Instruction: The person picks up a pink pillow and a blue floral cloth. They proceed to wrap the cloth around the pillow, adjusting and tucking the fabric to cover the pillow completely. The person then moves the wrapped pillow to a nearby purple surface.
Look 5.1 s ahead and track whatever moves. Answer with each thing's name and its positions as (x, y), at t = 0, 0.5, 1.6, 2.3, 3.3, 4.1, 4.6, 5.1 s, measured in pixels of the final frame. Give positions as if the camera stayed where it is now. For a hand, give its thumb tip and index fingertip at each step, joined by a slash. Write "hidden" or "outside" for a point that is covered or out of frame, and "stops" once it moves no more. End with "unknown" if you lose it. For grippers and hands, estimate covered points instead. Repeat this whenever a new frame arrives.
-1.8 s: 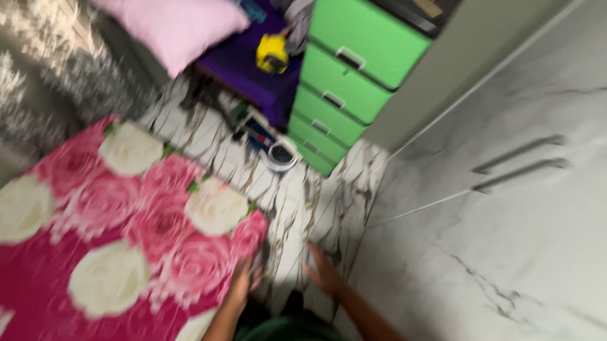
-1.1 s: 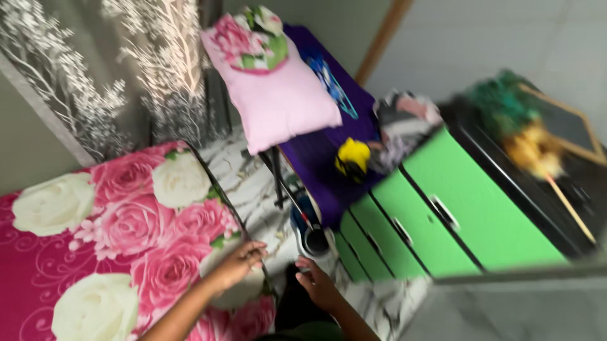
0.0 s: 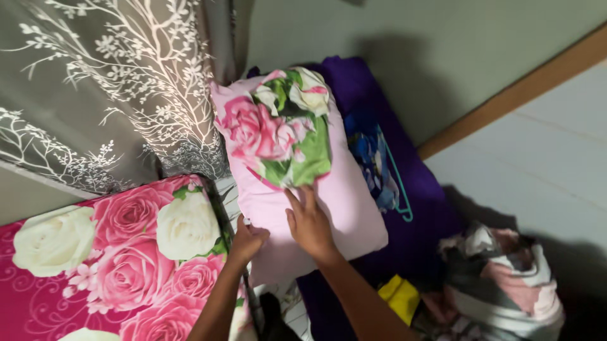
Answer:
pink pillow: (302, 189) (294, 191) outside outside hidden hidden hidden hidden
pink and green floral pillowcase: (280, 128) (323, 116) outside outside outside outside outside outside
left hand: (265, 231)/(254, 217) (272, 229)/(273, 205) outside outside outside outside outside outside
right hand: (287, 213)/(291, 189) (342, 182)/(346, 173) outside outside outside outside outside outside

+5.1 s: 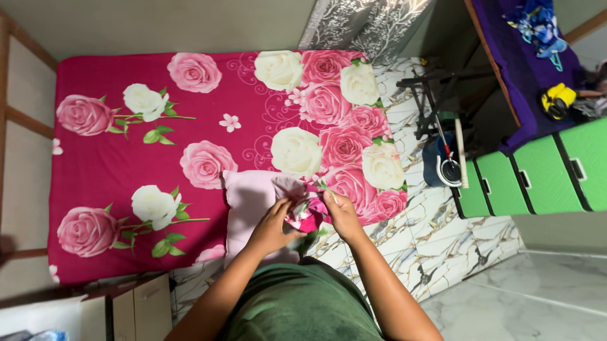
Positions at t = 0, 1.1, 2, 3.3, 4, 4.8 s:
pink and green floral pillowcase: (305, 204) (290, 198) (258, 226) (293, 235) (417, 263) (530, 196)
left hand: (297, 233)/(289, 203) (248, 200)/(247, 189) (282, 198)/(287, 194) (295, 221)/(305, 209) (390, 262)/(398, 254) (511, 210)/(511, 179)
right hand: (328, 192)/(318, 202) (342, 175)/(334, 162) (288, 217)/(283, 201) (294, 255)/(293, 234) (429, 276)/(424, 264) (525, 218)/(519, 213)

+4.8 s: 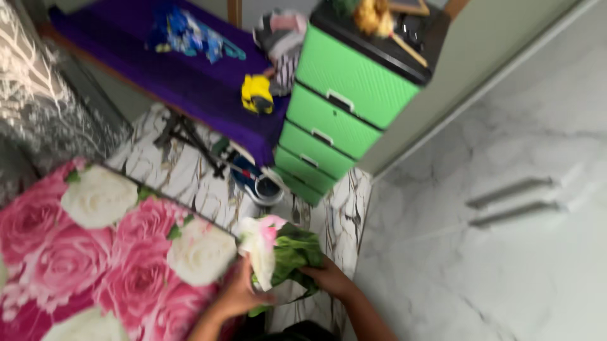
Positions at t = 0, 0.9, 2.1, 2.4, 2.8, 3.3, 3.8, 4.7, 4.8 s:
pink and green floral pillowcase: (280, 254) (287, 30) (289, 31) (289, 31) (289, 31) (289, 31) hidden hidden hidden
blue floral pillowcase: (188, 36) (188, 36) (220, 41) (216, 79) (215, 146) (240, 237) (297, 315) outside outside
left hand: (275, 289)/(254, 246) (255, 72)/(248, 65) (209, 27)/(210, 23) (203, 57)/(201, 56) (243, 151)/(198, 136) (251, 305)/(239, 312) outside/(295, 340) outside outside
right hand: (301, 266)/(298, 257) (287, 59)/(289, 51) (216, 50)/(225, 27) (234, 58)/(237, 21) (224, 116)/(211, 110) (237, 175)/(232, 172) (281, 268)/(256, 278) outside outside

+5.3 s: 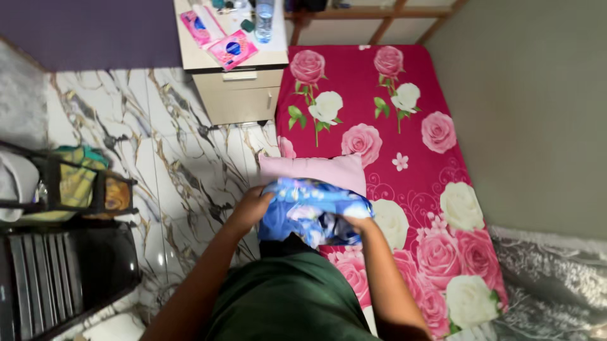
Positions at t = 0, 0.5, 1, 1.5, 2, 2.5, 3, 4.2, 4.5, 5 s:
blue floral pillowcase: (313, 213) (286, 141) (302, 131) (324, 170) (323, 201) (314, 180) (312, 151) (346, 186) (327, 195) (292, 202)
left hand: (274, 192)/(280, 190) (302, 143)/(310, 133) (257, 122)/(259, 117) (281, 116)/(288, 106) (292, 199)/(309, 187) (307, 190)/(300, 183) (330, 154)/(330, 166) (310, 141)/(310, 134) (287, 143)/(293, 135) (271, 158)/(273, 160)
right hand: (332, 198)/(330, 202) (308, 173)/(339, 155) (339, 144)/(344, 139) (379, 225)/(380, 224) (332, 184)/(337, 176) (351, 177)/(357, 170) (318, 177)/(340, 170) (358, 228)/(381, 230) (363, 251)/(393, 267) (345, 256)/(349, 252)

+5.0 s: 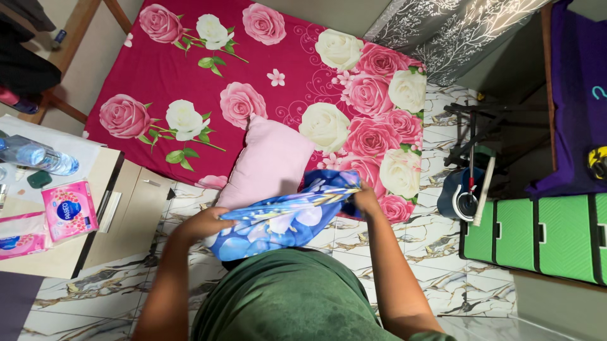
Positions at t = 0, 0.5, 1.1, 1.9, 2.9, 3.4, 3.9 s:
blue floral pillowcase: (283, 216) (280, 204) (271, 219) (277, 221) (284, 202) (260, 230) (273, 220)
left hand: (234, 222)/(234, 218) (217, 198)/(215, 188) (222, 218)/(227, 214) (212, 220)/(206, 213) (250, 220)/(243, 193) (246, 216)/(244, 209) (257, 214)/(253, 206)
right hand: (347, 188)/(344, 181) (343, 189)/(347, 186) (333, 192)/(330, 189) (339, 199)/(338, 204) (295, 197)/(290, 195) (271, 257)/(267, 245) (297, 206)/(294, 202)

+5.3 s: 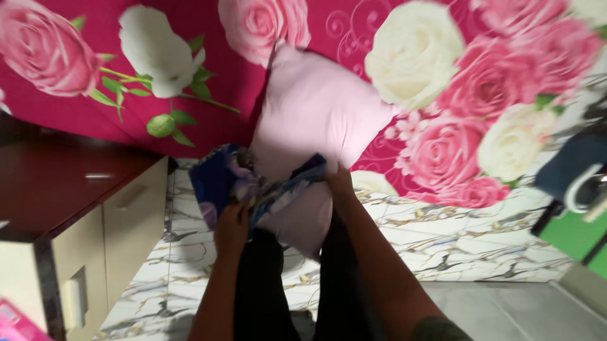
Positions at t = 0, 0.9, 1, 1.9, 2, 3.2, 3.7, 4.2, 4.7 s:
pink pillow: (313, 137) (424, 324) (429, 339) outside outside outside outside outside outside
blue floral pillowcase: (249, 188) (298, 253) (306, 296) outside outside outside outside outside outside
left hand: (246, 209)/(244, 205) (68, 301)/(83, 274) outside/(57, 330) outside outside outside outside outside outside
right hand: (323, 171)/(326, 165) outside/(510, 337) outside outside outside outside outside outside outside

